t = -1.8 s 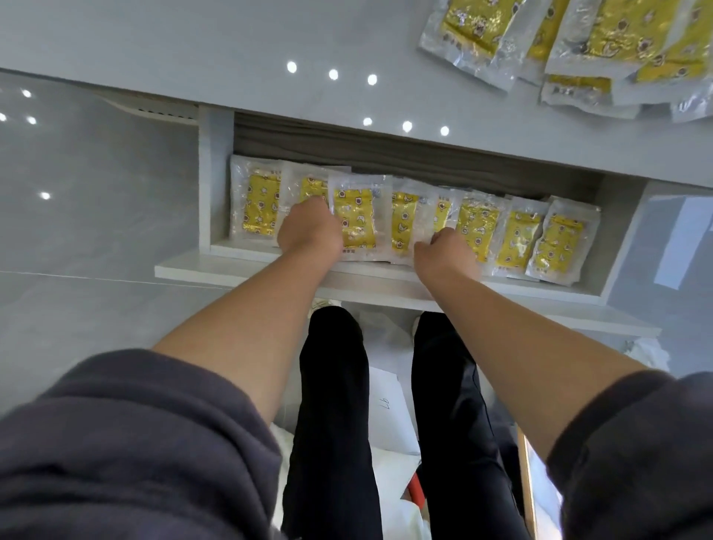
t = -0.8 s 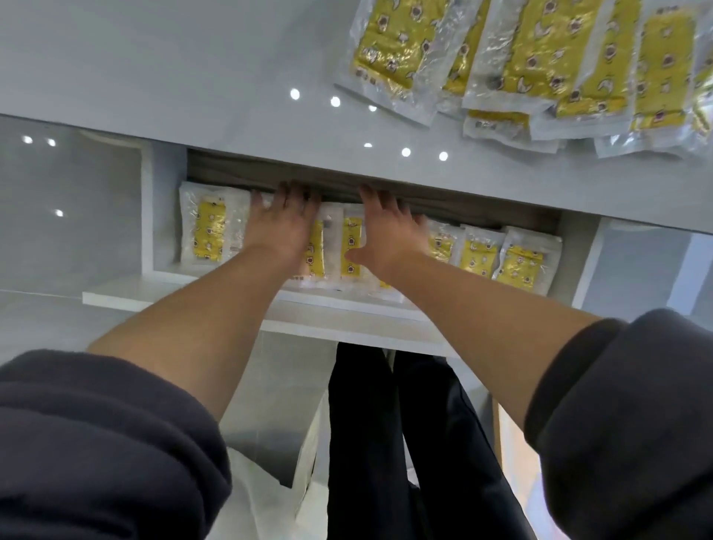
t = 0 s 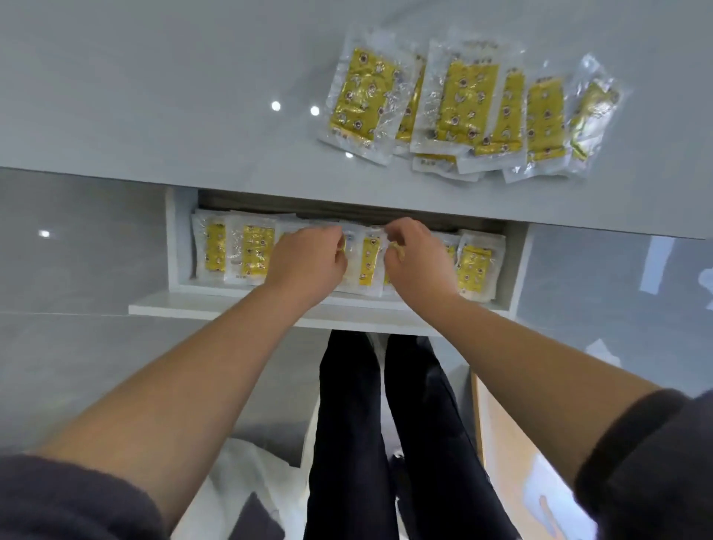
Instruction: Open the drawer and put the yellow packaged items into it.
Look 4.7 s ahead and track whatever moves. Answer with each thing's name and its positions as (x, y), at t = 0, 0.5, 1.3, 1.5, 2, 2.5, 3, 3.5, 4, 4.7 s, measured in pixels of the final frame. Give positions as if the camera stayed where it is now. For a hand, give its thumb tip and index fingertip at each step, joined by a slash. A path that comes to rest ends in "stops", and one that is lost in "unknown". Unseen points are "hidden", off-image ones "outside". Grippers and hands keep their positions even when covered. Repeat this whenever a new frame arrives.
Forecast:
bunch of yellow packets: (466, 100) (466, 100) (461, 96) (460, 96) (440, 115) (480, 130) (484, 136) (421, 267) (396, 264) (336, 259)
bunch of yellow packets: (594, 115) (594, 115) (594, 107) (597, 109) (608, 121) (591, 108) (549, 123) (525, 243) (461, 268) (485, 269)
left hand: (337, 247)/(338, 244) (501, 123)/(453, 76) (507, 94)/(428, 59) (509, 96)/(425, 63) (468, 108)/(410, 81) (504, 107)/(444, 113) (497, 117)/(467, 126) (427, 255)/(407, 254) (395, 256)/(371, 248) (327, 254)/(312, 256)
right hand: (392, 247)/(385, 228) (584, 132)/(624, 126) (569, 125)/(614, 94) (574, 136)/(627, 77) (595, 144)/(630, 129) (598, 116)/(599, 118) (562, 134)/(563, 131) (536, 247)/(537, 247) (465, 272)/(474, 267) (496, 282)/(499, 281)

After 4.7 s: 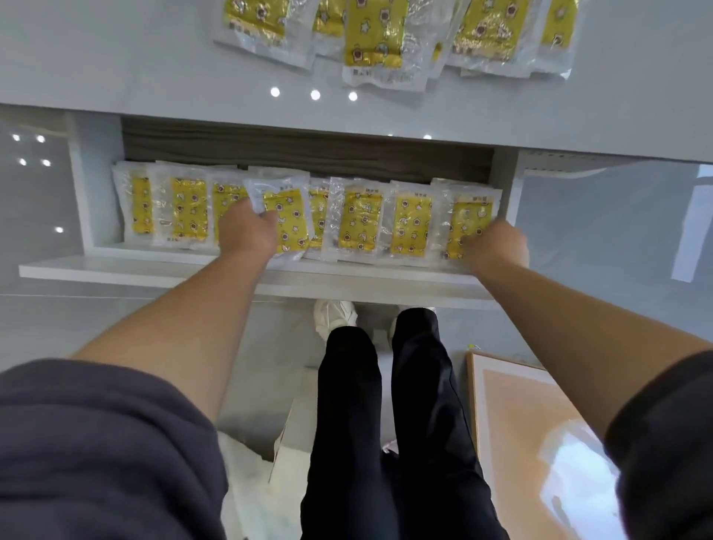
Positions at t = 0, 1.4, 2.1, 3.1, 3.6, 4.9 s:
bunch of yellow packets: (284, 217) (305, 219) (304, 205) stops
bunch of yellow packets: (258, 17) (258, 17) (258, 17) outside outside (150, 192)
bunch of yellow packets: (379, 31) (379, 31) (379, 31) (373, 52) (386, 30) (232, 217)
left hand: (268, 208)/(254, 214) (315, 196)/(310, 173) (305, 1)/outside outside outside (125, 183)/(121, 185)
right hand: (478, 240)/(484, 241) (392, 202)/(407, 180) (440, 26)/(464, 6) outside outside (246, 210)/(246, 200)

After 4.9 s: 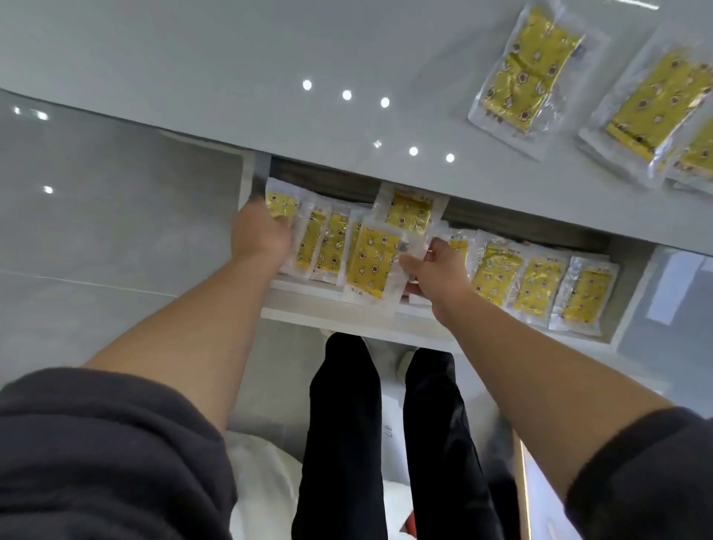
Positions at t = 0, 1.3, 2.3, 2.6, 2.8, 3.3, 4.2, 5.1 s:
bunch of yellow packets: (377, 258) (339, 246) (412, 258) (456, 265) stops
bunch of yellow packets: (533, 72) (533, 72) (533, 72) (533, 72) (533, 72) (527, 68) (679, 94) (676, 107)
bunch of yellow packets: (696, 150) (696, 150) (696, 150) (696, 150) (696, 150) (689, 135) (698, 130) outside
left hand: (283, 214)/(273, 213) (283, 232)/(281, 195) (344, 253)/(349, 200) (440, 237)/(440, 233) (537, 159)/(530, 115) (542, 96)/(490, 39) (681, 82)/(646, 95) (671, 94)/(643, 106)
right hand: (401, 258)/(406, 250) (359, 242)/(365, 228) (434, 266)/(441, 281) (499, 271)/(503, 298) (632, 212)/(627, 223) outside outside outside

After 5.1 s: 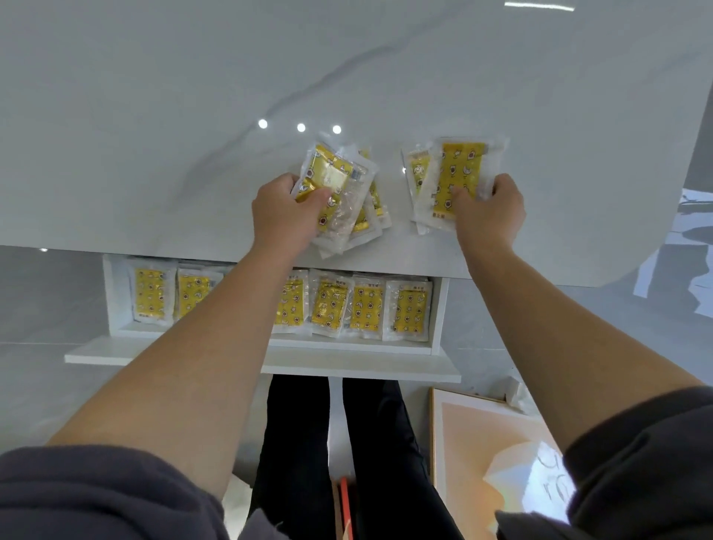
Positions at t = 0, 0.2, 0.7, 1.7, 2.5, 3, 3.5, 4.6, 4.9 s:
bunch of yellow packets: (333, 194) (320, 236) (272, 311) (269, 294) (258, 302) (257, 302) (248, 312) stops
bunch of yellow packets: (460, 181) (441, 228) (375, 319) (396, 309) (394, 308) (393, 310) (388, 312) stops
bunch of yellow packets: (371, 206) (371, 206) (371, 206) (371, 206) (371, 206) (371, 206) (371, 206) (360, 186) (360, 196)
yellow packet: (421, 178) (421, 178) (421, 178) (421, 178) (421, 178) (421, 178) (421, 178) (432, 171) (431, 212)
left hand: (327, 186)/(322, 192) (319, 230)/(318, 229) (272, 312)/(268, 307) (263, 296)/(251, 285) (293, 318)/(286, 268) (302, 304)/(290, 261) (320, 293)/(320, 281) (367, 193)/(335, 148) (336, 192)/(327, 174)
right hand: (462, 191)/(481, 199) (437, 234)/(448, 241) (365, 326)/(395, 315) (394, 318)/(403, 314) (385, 326)/(395, 280) (378, 311)/(387, 269) (390, 294)/(388, 279) (423, 187)/(476, 147) (420, 209)/(448, 205)

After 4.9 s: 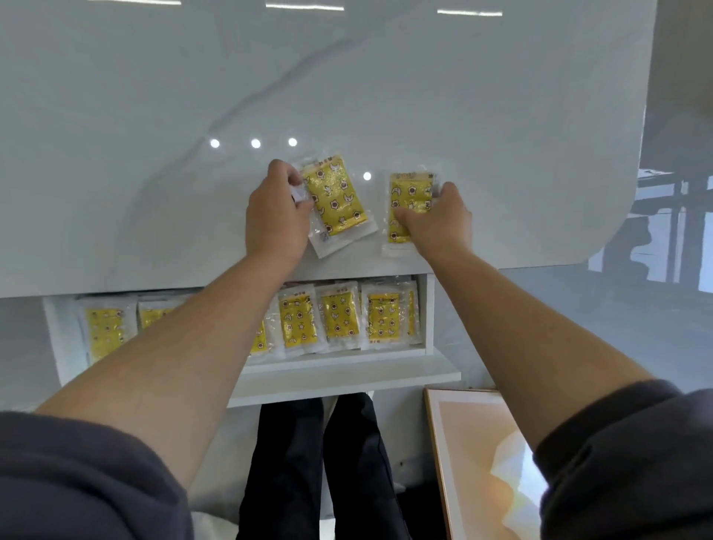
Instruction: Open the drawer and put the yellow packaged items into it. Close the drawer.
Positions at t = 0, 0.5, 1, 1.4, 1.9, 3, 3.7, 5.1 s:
bunch of yellow packets: (335, 198) (326, 327) (320, 318) (321, 322) (327, 322) hidden hidden (280, 330)
yellow packet: (411, 207) (407, 330) (395, 326) (391, 331) (390, 330) (334, 328) stops
left hand: (308, 197)/(296, 178) (306, 320)/(319, 308) (291, 324)/(282, 299) (330, 317)/(326, 281) (351, 307)/(347, 276) (255, 301)/(240, 281) (178, 304)/(171, 284) (82, 408)/(108, 396)
right hand: (399, 206)/(426, 198) (424, 321)/(422, 328) (419, 318)/(419, 289) (383, 299)/(380, 277) (374, 288)/(373, 276) (295, 290)/(299, 281) (217, 297)/(225, 282) (210, 408)/(204, 390)

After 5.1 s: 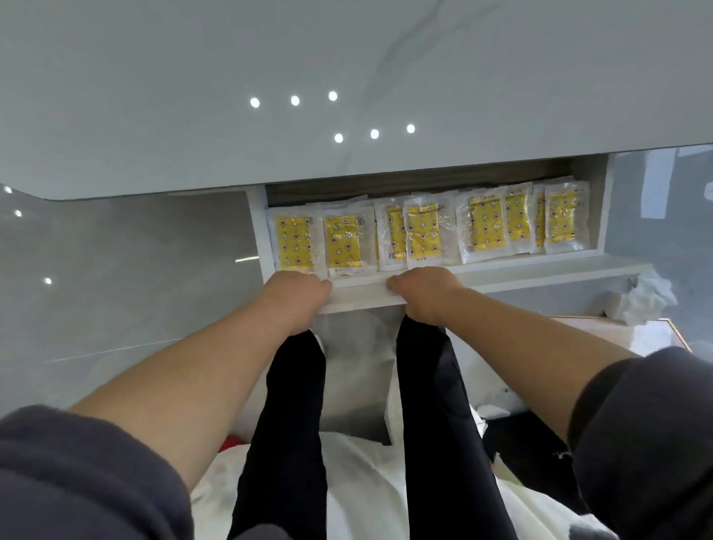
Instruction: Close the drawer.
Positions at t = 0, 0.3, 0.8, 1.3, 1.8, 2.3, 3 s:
white drawer: (432, 232) (432, 232) (437, 196) (444, 193) (452, 174) hidden hidden
left hand: (303, 302)/(316, 294) (281, 296)/(299, 292) (294, 235)/(338, 204) (316, 239)/(339, 141) (321, 191)/(343, 98) (319, 156)/(338, 81) (323, 147)/(340, 79)
right hand: (412, 303)/(396, 290) (420, 288)/(395, 280) (418, 242)/(391, 189) (411, 228)/(406, 128) (449, 181)/(427, 99) (485, 148)/(442, 93) (478, 155)/(444, 88)

